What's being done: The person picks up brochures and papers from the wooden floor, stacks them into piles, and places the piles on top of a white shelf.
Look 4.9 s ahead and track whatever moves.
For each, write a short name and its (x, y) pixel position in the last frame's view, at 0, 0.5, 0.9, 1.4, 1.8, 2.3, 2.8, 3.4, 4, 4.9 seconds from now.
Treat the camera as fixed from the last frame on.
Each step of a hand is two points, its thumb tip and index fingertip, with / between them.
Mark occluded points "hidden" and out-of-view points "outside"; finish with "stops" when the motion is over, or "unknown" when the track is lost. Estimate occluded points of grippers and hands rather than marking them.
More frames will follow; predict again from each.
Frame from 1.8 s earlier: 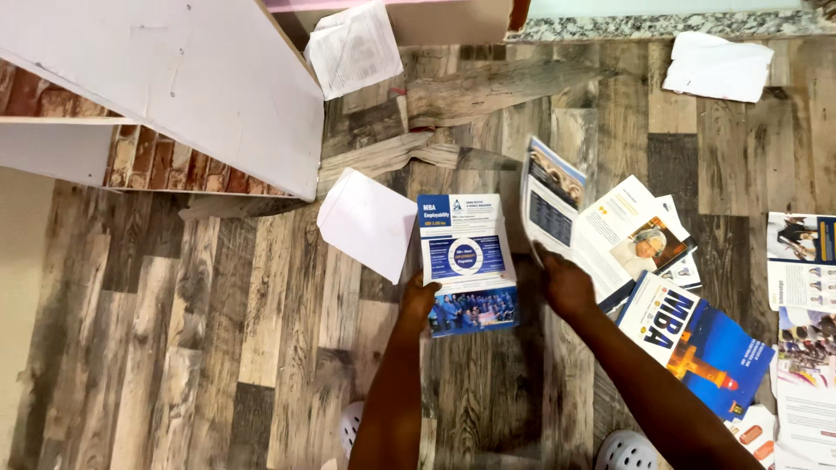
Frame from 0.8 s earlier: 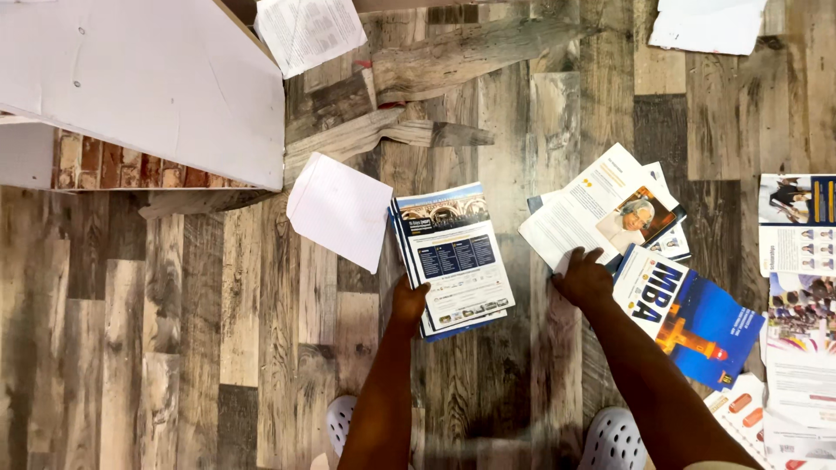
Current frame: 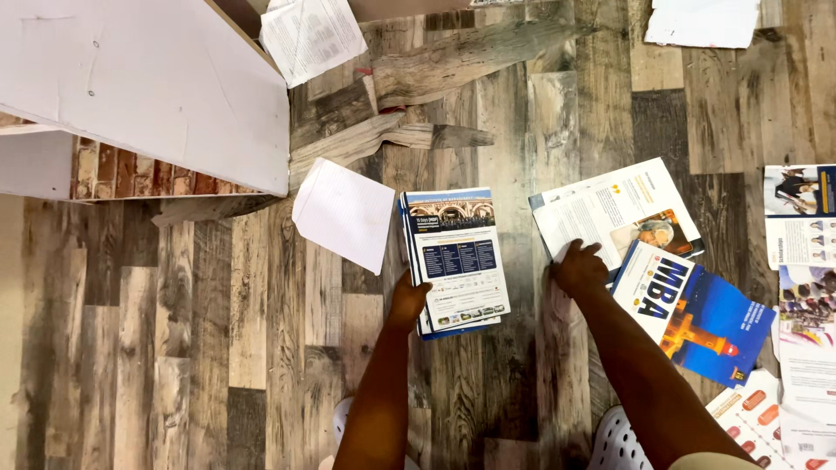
white brochure with portrait photo: (614, 219) (556, 192) (453, 251) (453, 250) (449, 250) hidden hidden hidden hidden hidden
scholarship brochure with grid of headshots: (646, 234) (646, 234) (646, 234) (609, 215) (604, 216) (454, 255) (456, 262) (464, 261) (466, 264) hidden
MBA brochure with lighthouse cover: (690, 313) (690, 313) (690, 313) (690, 313) (690, 313) (690, 313) (662, 299) (662, 336) (619, 317) (460, 248)
left hand: (430, 283)/(427, 267) (433, 279)/(432, 263) (428, 269)/(427, 265) (430, 279)/(427, 267) (429, 279)/(427, 268) (422, 266)/(428, 265) (431, 298)/(428, 284) (433, 297)/(430, 283) (434, 301)/(428, 287) (427, 285)/(429, 279)
right hand: (552, 263)/(580, 240) (542, 256)/(542, 250) (475, 321)/(468, 301) (549, 272)/(591, 243) (573, 257)/(584, 247) (503, 301)/(475, 281) (608, 300)/(583, 284) (624, 317)/(603, 280) (608, 269)/(605, 259) (502, 285)/(505, 277)

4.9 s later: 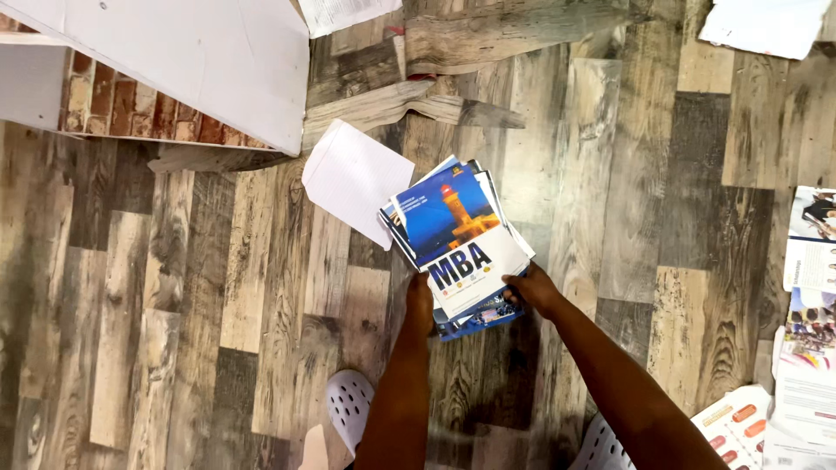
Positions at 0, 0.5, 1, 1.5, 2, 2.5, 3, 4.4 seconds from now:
MBA brochure with lighthouse cover: (460, 239) (469, 260) (459, 243) (465, 238) (478, 259) (466, 360) outside hidden
left hand: (429, 274)/(431, 268) (440, 294)/(441, 277) (415, 235)/(403, 222) (421, 227)/(407, 207) (435, 260)/(419, 239) (419, 346)/(406, 316) outside unknown
right hand: (506, 276)/(510, 268) (517, 254)/(537, 250) (504, 250)/(510, 247) (516, 221)/(516, 213) (519, 259)/(519, 254) (540, 322)/(536, 299) outside unknown

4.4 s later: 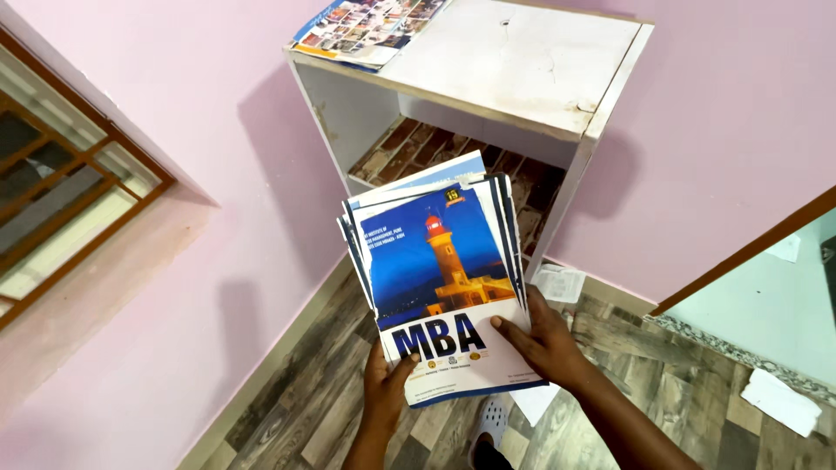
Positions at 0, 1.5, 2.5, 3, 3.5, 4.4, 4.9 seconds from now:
MBA brochure with lighthouse cover: (445, 290) outside outside outside outside (512, 15) outside
left hand: (416, 355)/(400, 326) (460, 5)/outside outside outside (456, 5)/outside (461, 45)/(449, 0) (460, 47)/(451, 12)
right hand: (496, 317)/(505, 285) (581, 6)/outside (573, 25)/outside (575, 35)/(587, 5) (565, 41)/(580, 14) (550, 59)/(581, 31) (552, 56)/(583, 16)

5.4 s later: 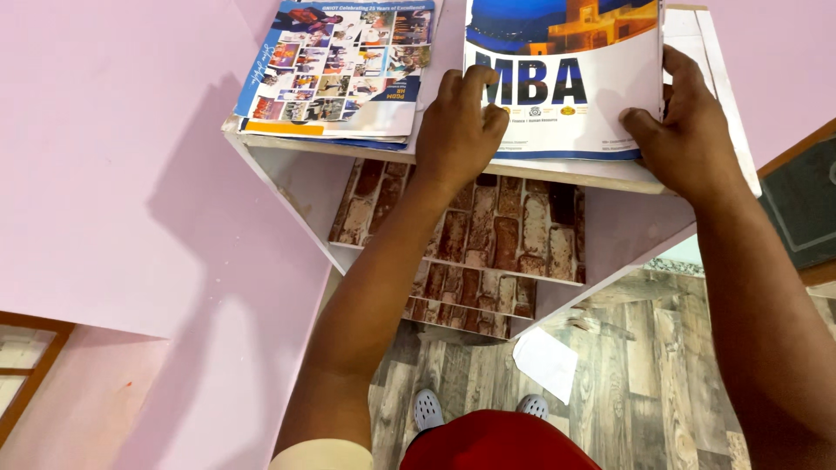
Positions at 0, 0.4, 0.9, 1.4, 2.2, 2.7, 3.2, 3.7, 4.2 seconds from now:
MBA brochure with lighthouse cover: (563, 46) (545, 51) (540, 53) (539, 61) (536, 64) (535, 81) (532, 68) (525, 66) (531, 60)
left hand: (494, 108)/(488, 77) (488, 114)/(480, 86) (490, 118)/(482, 90) (489, 124)/(479, 93) (492, 125)/(474, 88) (494, 128)/(468, 86) (490, 122)/(460, 92) (490, 121)/(460, 94) (427, 124)/(412, 93)
right hand: (630, 113)/(659, 49) (617, 117)/(649, 61) (615, 117)/(642, 61) (615, 120)/(641, 68) (611, 126)/(638, 72) (613, 131)/(642, 85) (606, 116)/(635, 70) (598, 103)/(623, 87) (604, 109)/(631, 94)

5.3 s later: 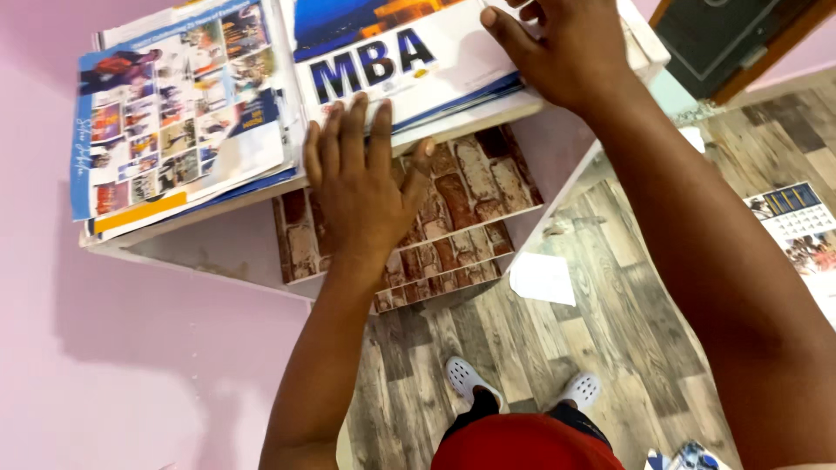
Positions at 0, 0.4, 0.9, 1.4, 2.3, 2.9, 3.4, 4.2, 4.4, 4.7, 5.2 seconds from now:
left hand: (423, 146)/(384, 105) (416, 147)/(378, 112) (399, 143)/(352, 100) (379, 188)/(316, 136) (378, 148)/(353, 154) (480, 199)/(416, 215) (697, 354)/(677, 372) (728, 383)/(709, 398) (735, 395)/(725, 409) (776, 360)/(778, 380) (682, 298)/(673, 311)
right hand: (489, 13)/(510, 3) (577, 122)/(609, 50) (753, 415)/(762, 410) outside outside/(835, 342) (755, 223)/(752, 229) (770, 197)/(771, 197) (751, 224)/(739, 217) (754, 207)/(751, 201) (699, 196)/(692, 192) (632, 208)/(628, 204)

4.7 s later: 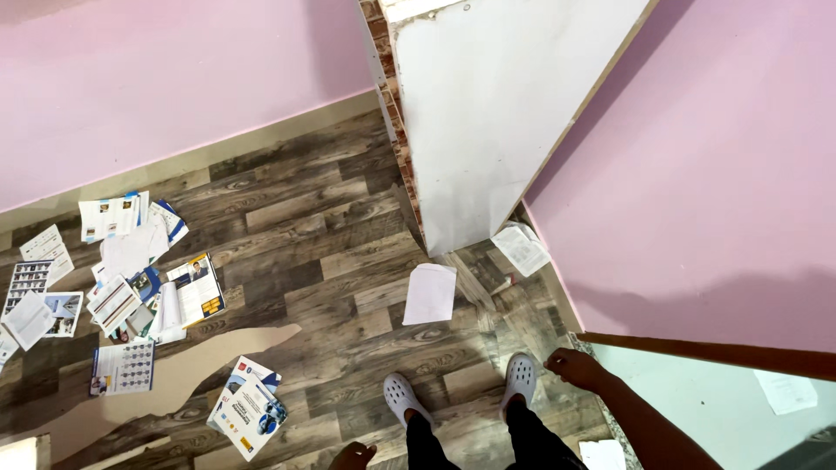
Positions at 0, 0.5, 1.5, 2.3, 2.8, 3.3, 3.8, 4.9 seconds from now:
crumpled printed white paper: (520, 248) (520, 248) (536, 259) (414, 344) (396, 347) (393, 357) (396, 358) hidden
white lined sheet of paper: (430, 294) (430, 294) (430, 294) (440, 305) (442, 304) (441, 301) (394, 309) (314, 402)
left hand: (385, 432)/(372, 442) (443, 379)/(434, 378) (434, 367)/(424, 365) (409, 368)/(398, 357) (399, 373)/(387, 366) (388, 378)/(382, 374) (389, 381)/(393, 378) (309, 415)/(322, 398)
right hand: (542, 365)/(550, 367) (528, 326)/(537, 329) (539, 280)/(554, 272) (451, 343)/(451, 324) (460, 339)/(454, 319) (456, 328)/(454, 322) (434, 337)/(426, 327) (372, 401)/(352, 399)

